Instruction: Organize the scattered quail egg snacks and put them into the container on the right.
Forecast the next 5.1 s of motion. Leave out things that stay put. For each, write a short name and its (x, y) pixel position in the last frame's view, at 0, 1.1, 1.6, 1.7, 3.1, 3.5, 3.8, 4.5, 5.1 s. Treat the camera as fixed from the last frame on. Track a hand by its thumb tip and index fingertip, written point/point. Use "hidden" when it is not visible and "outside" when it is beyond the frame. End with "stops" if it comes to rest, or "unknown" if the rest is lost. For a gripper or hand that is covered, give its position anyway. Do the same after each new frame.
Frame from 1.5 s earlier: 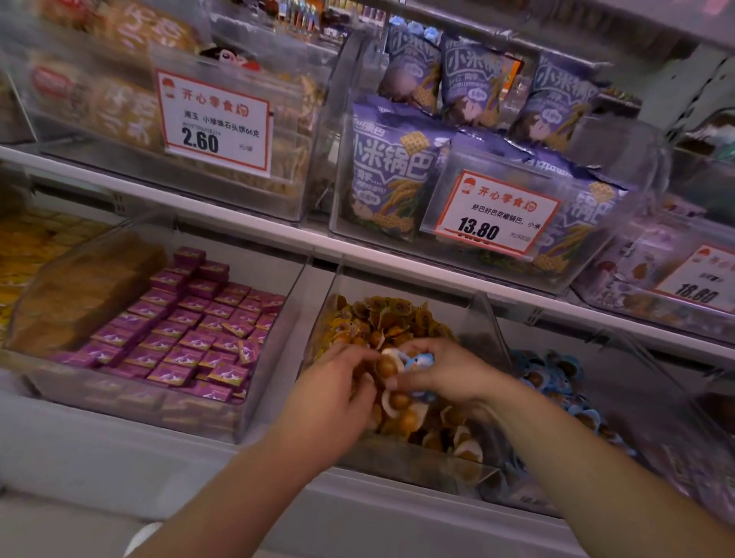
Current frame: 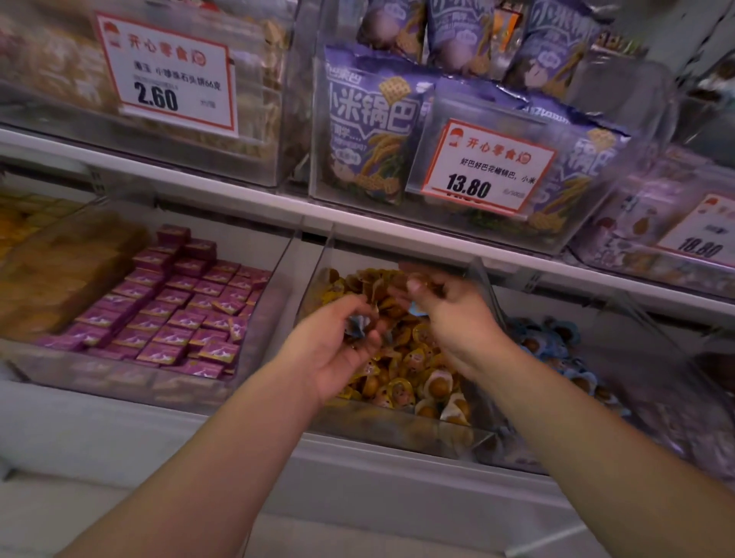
bunch of blue quail egg snacks: (358, 326) (362, 331) (361, 333) (360, 332) (362, 325) (362, 329) (363, 341) (364, 319) (385, 299)
bunch of blue quail egg snacks: hidden hidden hidden hidden (403, 320) (410, 323) (407, 341) (424, 333) (438, 327)
left hand: (372, 311)/(378, 305) (370, 319)/(375, 303) (370, 317)/(376, 304) (369, 317)/(377, 304) (362, 316)/(367, 299) (363, 305)/(367, 302) (376, 300)/(378, 310) (360, 313)/(369, 307) (390, 297)/(393, 278)
right hand: (407, 282)/(398, 268) (418, 407)/(422, 402) (377, 391)/(381, 401) (379, 382)/(384, 405) (396, 308)/(390, 317) (397, 309)/(386, 307) (386, 327)/(370, 305) (387, 315)/(390, 307) (431, 301)/(415, 305)

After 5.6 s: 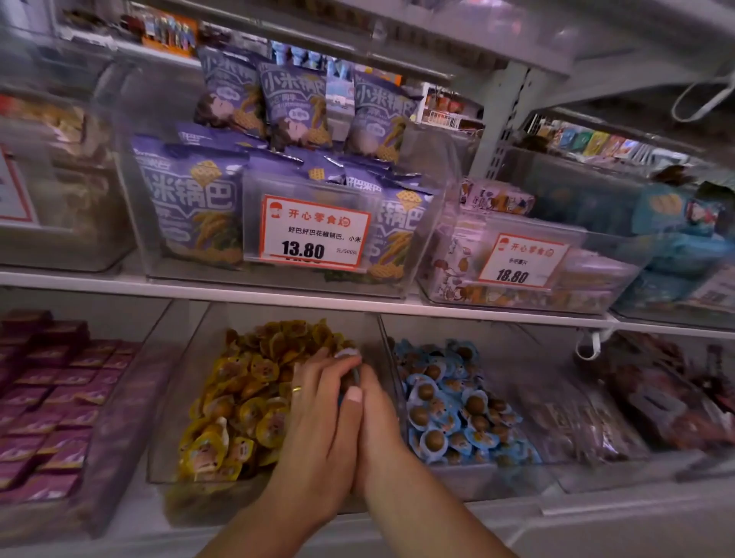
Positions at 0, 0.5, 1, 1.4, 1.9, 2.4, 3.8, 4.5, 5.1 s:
bunch of blue quail egg snacks: (349, 366) (403, 384) hidden hidden hidden hidden hidden hidden hidden
bunch of blue quail egg snacks: hidden hidden hidden hidden hidden hidden (148, 364) (154, 372) (170, 373)
left hand: (351, 385)/(360, 354) (415, 410)/(405, 336) (340, 436)/(353, 448) (282, 447)/(302, 463) (280, 451)/(290, 458) (299, 465)/(305, 458) (178, 340)/(166, 375) (184, 345)/(171, 383) (197, 349)/(186, 387)

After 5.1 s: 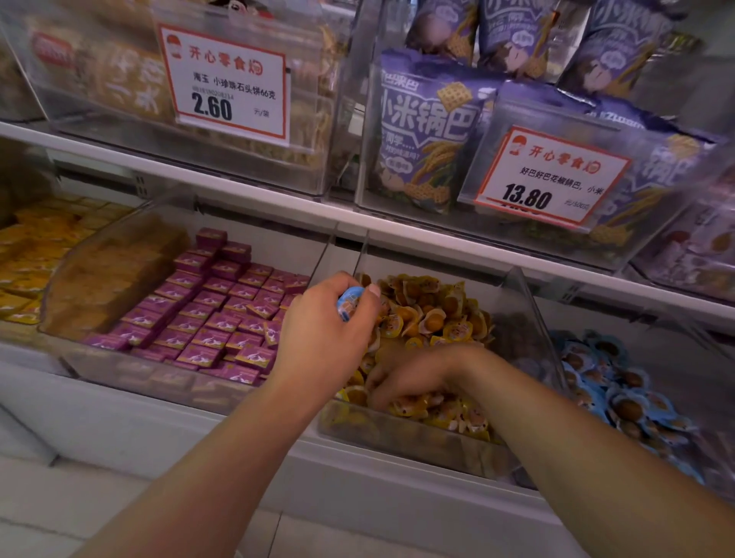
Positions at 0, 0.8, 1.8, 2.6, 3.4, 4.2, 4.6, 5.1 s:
bunch of blue quail egg snacks: (349, 303) (352, 303) (387, 325) (387, 329) (404, 311) (454, 366) (473, 358) (614, 333)
bunch of blue quail egg snacks: hidden hidden hidden (397, 400) (439, 338) hidden hidden hidden
left hand: (375, 285)/(360, 318) (378, 285)/(364, 318) (404, 321)/(416, 315) (399, 301)/(419, 302) (401, 325)/(421, 293) (486, 392)/(467, 289) (484, 362)/(470, 303) (463, 352)/(477, 336)
right hand: (363, 409)/(371, 412) (371, 405)/(364, 395) (422, 369)/(411, 331) (389, 419)/(377, 394) (436, 341)/(418, 328) (453, 332)/(449, 348) (473, 313)/(437, 316) (605, 301)/(600, 306)

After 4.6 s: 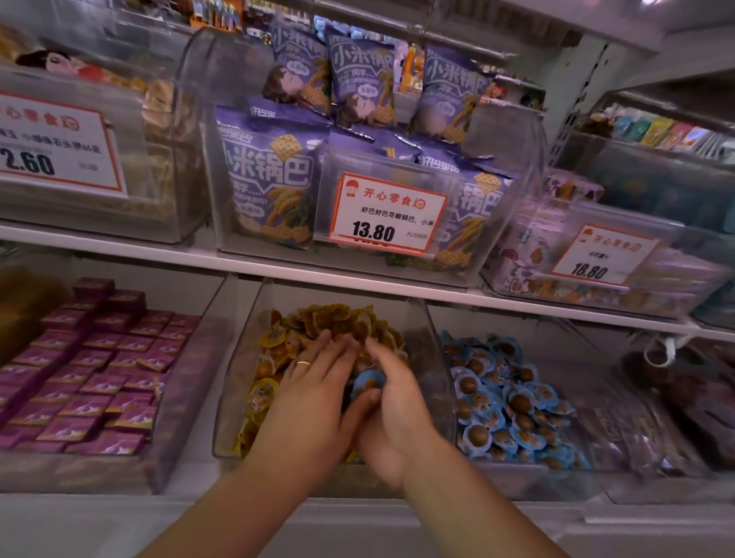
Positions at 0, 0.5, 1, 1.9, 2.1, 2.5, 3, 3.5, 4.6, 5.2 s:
bunch of blue quail egg snacks: (367, 383) (492, 339) hidden hidden hidden hidden hidden hidden hidden hidden
bunch of blue quail egg snacks: hidden hidden hidden hidden hidden (295, 400) (329, 335) (246, 330) (254, 334) (303, 346)
left hand: (376, 386)/(363, 330) (352, 381)/(368, 362) (245, 377)/(255, 342) (240, 368)/(240, 343) (236, 367)/(241, 341) (239, 366)/(239, 335) (306, 386)/(302, 318) (265, 335)/(251, 317) (273, 335)/(260, 318) (315, 345)/(321, 350)
right hand: (363, 340)/(333, 346) (482, 311)/(478, 316) (433, 324)/(418, 314) (289, 396)/(278, 382) (267, 417)/(266, 403) (292, 417)/(283, 388) (299, 338)/(299, 340) (310, 390)/(288, 370) (310, 387)/(313, 369) (366, 401)/(344, 374)

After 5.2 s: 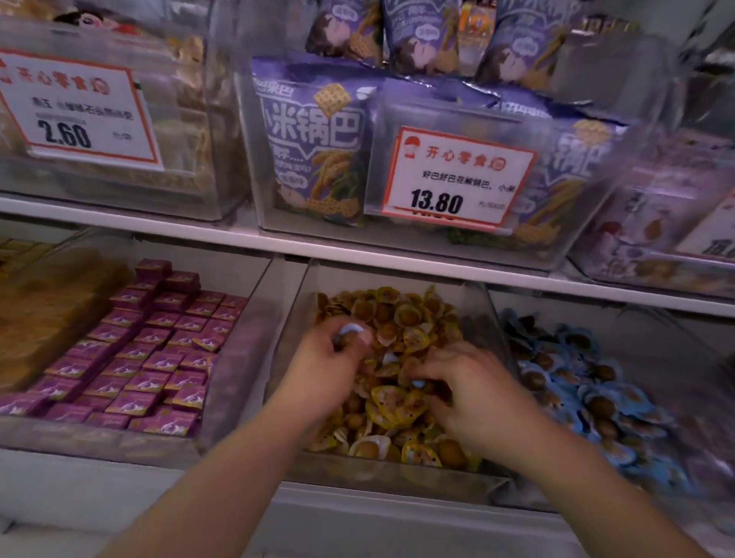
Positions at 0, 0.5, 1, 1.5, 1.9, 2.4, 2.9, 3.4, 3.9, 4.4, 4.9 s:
bunch of blue quail egg snacks: (350, 333) (362, 364) (337, 341) (341, 346) (342, 351) (346, 353) (418, 352) (559, 348) hidden hidden hidden
left hand: (363, 332)/(370, 337) (389, 315)/(391, 334) (347, 315)/(356, 314) (351, 322)/(362, 316) (352, 324)/(363, 318) (347, 323)/(359, 322) (444, 344)/(443, 326) (510, 361)/(489, 297) (360, 374)/(380, 358) (360, 428)/(345, 441) (368, 423)/(347, 372)
right hand: (418, 394)/(395, 364) (353, 368)/(362, 333) (363, 398)/(351, 373) (369, 412)/(354, 401) (352, 412)/(349, 390) (362, 376)/(362, 376) (441, 325)/(387, 330) (560, 325)/(551, 317) (565, 341)/(534, 324) (366, 383)/(367, 349) (358, 373)/(355, 375)

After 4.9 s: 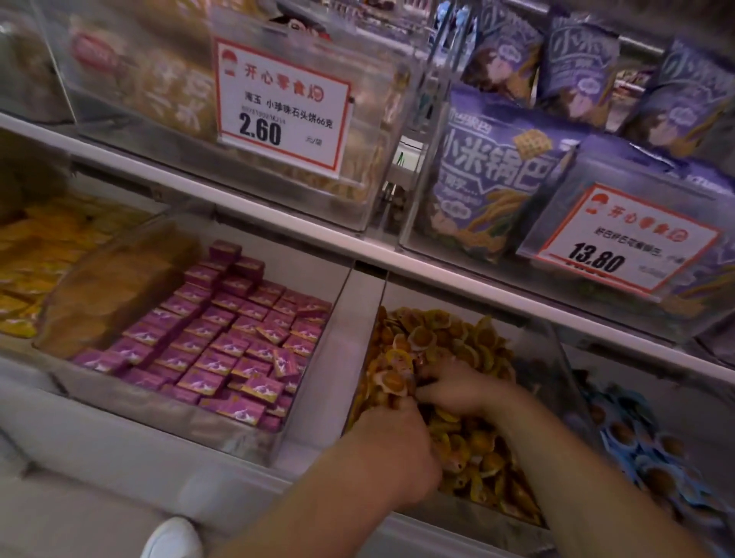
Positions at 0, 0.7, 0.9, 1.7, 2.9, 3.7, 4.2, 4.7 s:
blue quail egg snack pack: hidden (448, 385) (435, 401) (400, 373) (385, 323) (376, 328) (427, 362) (398, 333)
blue quail egg snack pack: hidden hidden hidden hidden hidden hidden (463, 423) (428, 364)
left hand: (433, 449)/(409, 391) (423, 430)/(430, 395) (427, 433)/(438, 403) (401, 347)/(436, 355) (415, 317)/(392, 361) (396, 325)/(407, 305) (445, 367)/(455, 366) (427, 336)/(439, 343)
right hand: (412, 393)/(405, 394) (443, 367)/(427, 354) (480, 380)/(458, 364) (411, 384)/(424, 377) (433, 395)/(410, 397) (368, 456)/(393, 488) (471, 413)/(453, 409) (489, 451)/(478, 496)

